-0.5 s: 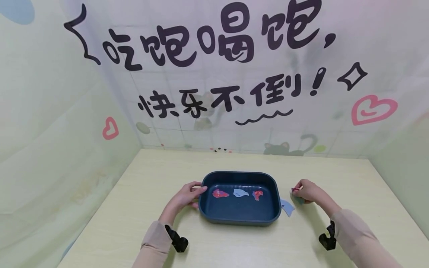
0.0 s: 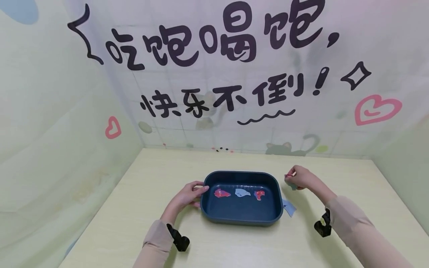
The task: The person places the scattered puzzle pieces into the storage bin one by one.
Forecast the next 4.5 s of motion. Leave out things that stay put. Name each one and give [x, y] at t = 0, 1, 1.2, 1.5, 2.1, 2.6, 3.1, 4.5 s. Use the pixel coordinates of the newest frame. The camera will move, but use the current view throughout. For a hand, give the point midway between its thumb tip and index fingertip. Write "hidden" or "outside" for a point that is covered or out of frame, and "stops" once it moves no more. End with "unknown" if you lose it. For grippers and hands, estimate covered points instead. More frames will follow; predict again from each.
red, yellow and green puzzle piece: [291, 182] [255, 179] [249, 179] [242, 185] [234, 198] [228, 203] stops
right hand: [280, 179] [243, 177] [239, 179] [232, 184] [226, 194] [219, 198] [221, 191] [271, 174]

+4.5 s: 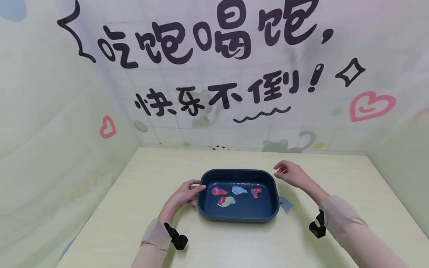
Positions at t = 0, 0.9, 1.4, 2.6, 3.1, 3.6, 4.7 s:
light blue puzzle piece: [286, 204] [286, 204] [285, 203] [290, 191] [287, 180] [268, 179] [249, 202]
right hand: [267, 172] [274, 194] [275, 201] [280, 190] [277, 179] [258, 178] [240, 199]

